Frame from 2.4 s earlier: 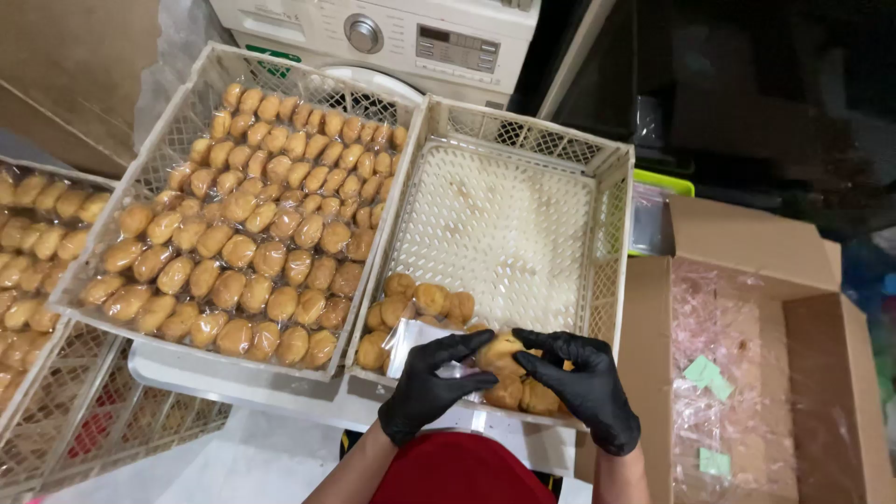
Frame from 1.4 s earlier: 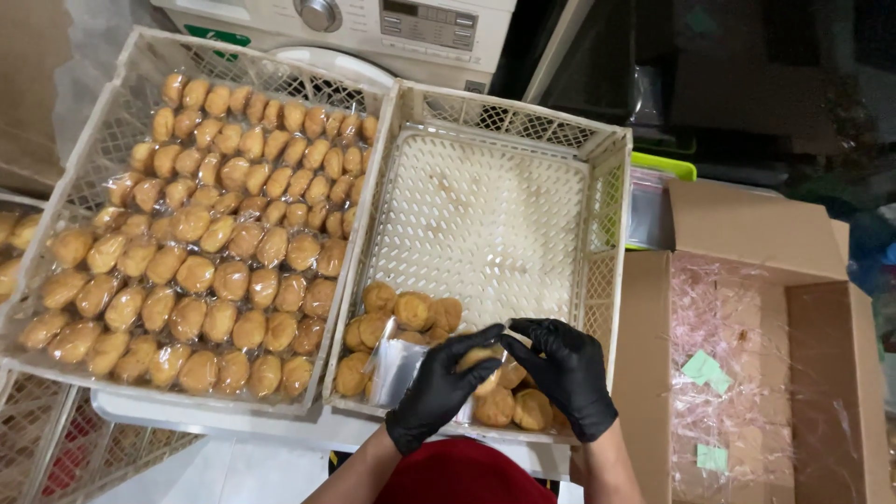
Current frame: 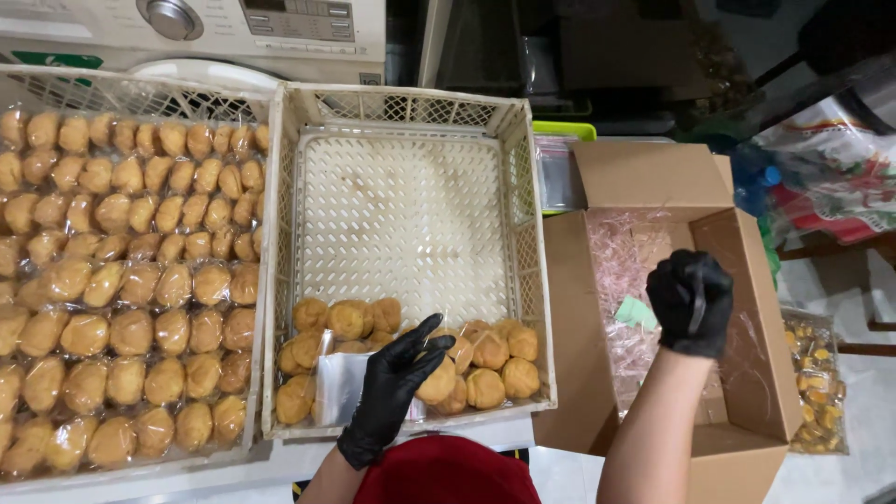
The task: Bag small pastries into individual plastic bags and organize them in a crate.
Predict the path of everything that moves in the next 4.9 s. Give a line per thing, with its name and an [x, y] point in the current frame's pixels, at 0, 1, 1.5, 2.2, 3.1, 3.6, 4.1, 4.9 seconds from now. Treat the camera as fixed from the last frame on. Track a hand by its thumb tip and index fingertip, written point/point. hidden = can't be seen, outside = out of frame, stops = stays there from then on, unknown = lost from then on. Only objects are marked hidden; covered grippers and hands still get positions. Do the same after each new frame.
round golden pastry: [437, 379] [421, 368] [423, 372] [364, 362] hidden hidden hidden hidden
small clear plastic bag: [437, 375] [425, 359] [423, 366] [360, 357] hidden hidden hidden hidden
stack of clear plastic bags: [344, 388] [344, 388] [344, 388] [344, 388] [344, 388] [344, 388] [380, 401] [397, 277]
left hand: [439, 358]/[437, 318] [411, 346]/[430, 324] [403, 358]/[421, 330] [345, 352]/[363, 319] [69, 253]/[50, 236] [373, 385]/[377, 353] [382, 384]/[384, 364] [311, 295]/[311, 274]
right hand: [703, 276]/[704, 289] [446, 360]/[459, 345] [444, 353]/[432, 342] [436, 360]/[425, 376] [472, 315]/[463, 327] [426, 347]/[422, 341] [445, 348]/[436, 330] [414, 272]/[426, 241]

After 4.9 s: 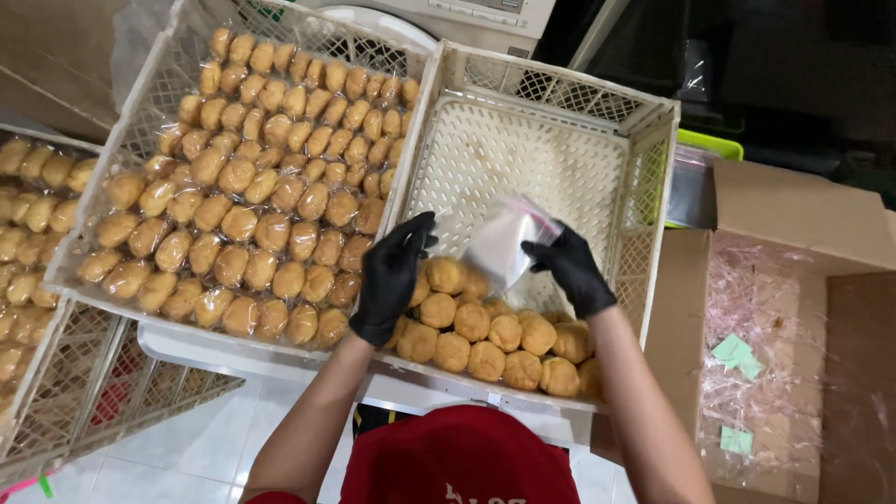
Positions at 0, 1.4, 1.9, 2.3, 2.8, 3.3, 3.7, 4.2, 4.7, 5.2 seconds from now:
round golden pastry: hidden [533, 296] [528, 315] [508, 332] [495, 340] [520, 373] [530, 371] [518, 362] [512, 330] [508, 344]
small clear plastic bag: hidden [505, 297] [501, 321] [503, 334] [502, 345] [526, 369] [528, 373] [516, 363] [516, 327] [508, 340]
left hand: [427, 237]/[433, 218] [516, 316]/[521, 301] [523, 341]/[506, 334] [526, 345]/[522, 305] [519, 351]/[516, 312] [539, 355]/[546, 319] [542, 354]/[549, 321] [528, 341]/[533, 301] [505, 328]/[514, 279] [496, 313]/[506, 301]
right hand: [518, 245]/[535, 220] [539, 288]/[560, 275] [541, 322]/[541, 296] [534, 342]/[524, 320] [548, 351]/[520, 334] [541, 334]/[544, 313] [618, 330]/[623, 315] [807, 306]/[814, 285] [606, 340]/[595, 343] [530, 327]/[520, 312]

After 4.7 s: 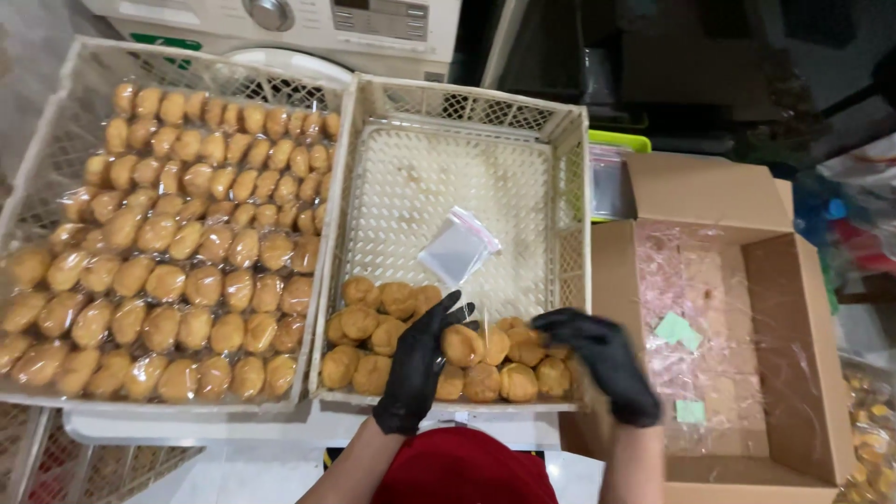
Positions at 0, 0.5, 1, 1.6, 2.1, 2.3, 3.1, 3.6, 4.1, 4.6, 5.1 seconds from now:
stack of clear plastic bags: [459, 246] [459, 246] [459, 246] [459, 246] [459, 246] [459, 246] [459, 246] [458, 259] [473, 258] stops
round golden pastry: [462, 344] [465, 357] [477, 374] [279, 238] [436, 150] stops
small clear plastic bag: [466, 340] [464, 353] [475, 370] [276, 235] [437, 149] stops
round golden pastry: hidden hidden hidden hidden hidden hidden hidden hidden hidden [543, 260] [559, 303]
small clear plastic bag: hidden hidden hidden hidden hidden hidden hidden hidden [448, 281] [452, 278] [482, 308]
left hand: [455, 343]/[458, 294] [446, 329]/[454, 316] [448, 375]/[454, 328] [254, 244]/[248, 206] [460, 246]/[433, 235] [439, 235]/[436, 229] [451, 251]/[439, 223] [441, 213]/[446, 204] [430, 267]/[427, 255] [458, 241]/[464, 236] [491, 301]/[495, 289]
right hand: [554, 338]/[544, 343] [483, 337]/[471, 324] [486, 346]/[492, 351] [514, 299]/[505, 287] [542, 308]/[534, 307] [496, 291]/[501, 292] [479, 260]/[494, 250] [483, 265]/[483, 244] [430, 302]/[440, 266] [532, 271]/[547, 243] [564, 316]/[584, 280]

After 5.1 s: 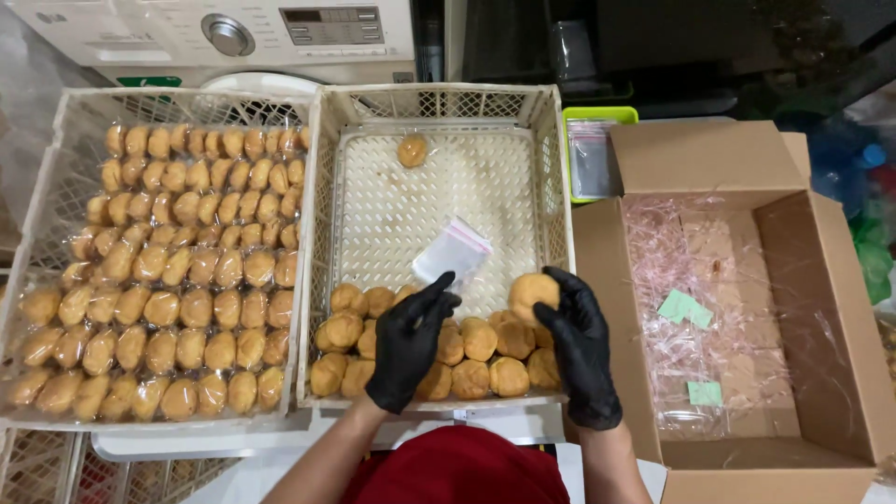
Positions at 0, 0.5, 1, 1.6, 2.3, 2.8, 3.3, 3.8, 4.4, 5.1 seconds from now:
round golden pastry: [533, 295] [489, 323] [484, 332] [476, 350] [461, 361] [492, 381] [478, 365] [465, 348] [454, 381] [410, 167]
small clear plastic bag: [442, 309] [462, 331] [458, 345] [466, 356] [467, 364] [491, 381] [479, 366] [468, 348] [456, 374] [411, 168]
left hand: [452, 301]/[454, 289] [462, 335]/[470, 313] [477, 354]/[461, 326] [486, 369]/[476, 329] [489, 368]/[487, 328] [504, 363]/[505, 323] [479, 340]/[486, 304] [444, 321]/[460, 292] [442, 369]/[443, 351] [399, 322]/[349, 283]
right hand: [538, 308]/[558, 269] [493, 313]/[500, 303] [502, 342]/[502, 322] [506, 360]/[496, 344] [500, 361]/[478, 357] [501, 327]/[507, 318] [718, 243]/[724, 217] [639, 311]/[616, 304] [475, 350]/[465, 362] [441, 263]/[449, 251]

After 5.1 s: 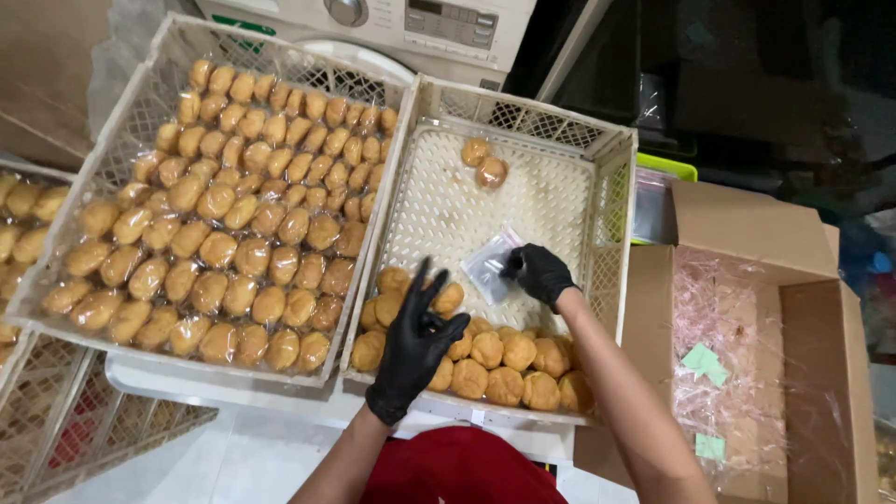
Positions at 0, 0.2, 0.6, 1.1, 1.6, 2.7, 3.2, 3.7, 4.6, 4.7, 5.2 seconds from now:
round golden pastry: hidden hidden hidden [460, 290] [518, 323] [545, 340] [541, 323] [538, 327] [537, 361] [537, 361] [559, 373]
small clear plastic bag: [489, 263] [481, 264] [440, 284] [428, 298] [489, 320] [505, 332] [503, 331] [510, 339] [541, 355] [543, 355] [565, 378]
left hand: [468, 317]/[426, 269] [476, 314]/[456, 275] [442, 303]/[420, 265] [434, 311]/[409, 266] [474, 348]/[479, 321] [492, 332]/[496, 320] [505, 342]/[504, 324] [516, 353]/[511, 314] [536, 378]/[537, 336] [535, 381]/[538, 339] [541, 395]/[540, 349]
right hand: [494, 271]/[503, 261] [490, 284]/[498, 276] [453, 267]/[442, 260] [468, 283]/[467, 263] [519, 327]/[507, 305] [523, 348]/[521, 320] [531, 335]/[547, 300] [532, 345]/[539, 316] [553, 371]/[546, 354] [555, 366]/[549, 351] [552, 383]/[539, 375]

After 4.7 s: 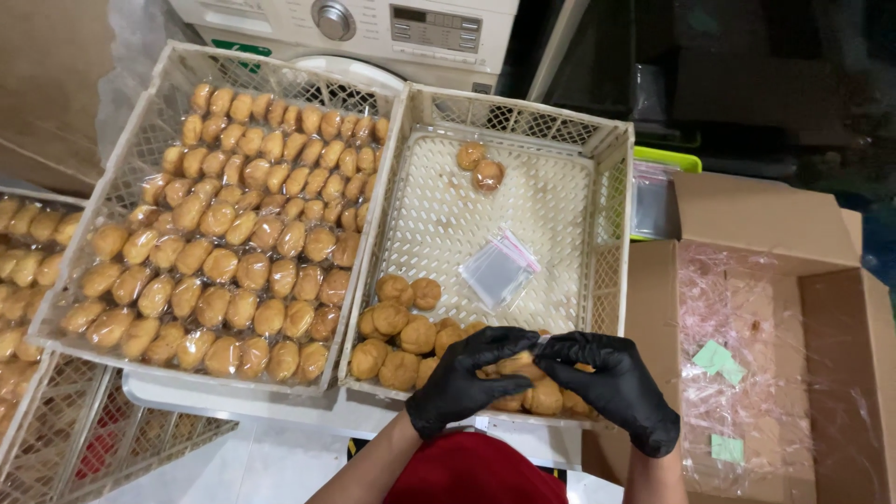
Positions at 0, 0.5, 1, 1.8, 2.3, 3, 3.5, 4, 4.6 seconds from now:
round golden pastry: [514, 363] [548, 372] [592, 388] [575, 381] [553, 362] [499, 398] [539, 200] stops
small clear plastic bag: [519, 357] [555, 376] [594, 392] [578, 383] [555, 361] [497, 403] [537, 197] stops
small clear plastic bag: hidden hidden hidden hidden hidden hidden [491, 268] [452, 328] [407, 295]
left hand: [528, 382]/[529, 339] [536, 396]/[534, 350] [554, 387]/[559, 345] [549, 379]/[554, 340] [518, 346]/[534, 318] [480, 371]/[484, 355] [429, 312]/[424, 282] [455, 321]/[440, 290] [402, 305]/[397, 286]
right hand: [549, 366]/[543, 351] [546, 384]/[533, 376] [599, 358]/[606, 349] [715, 356]/[701, 327] [749, 334]/[732, 324] [522, 368]/[512, 375] [490, 276]/[502, 271] [445, 307]/[447, 300] [430, 311]/[435, 282]

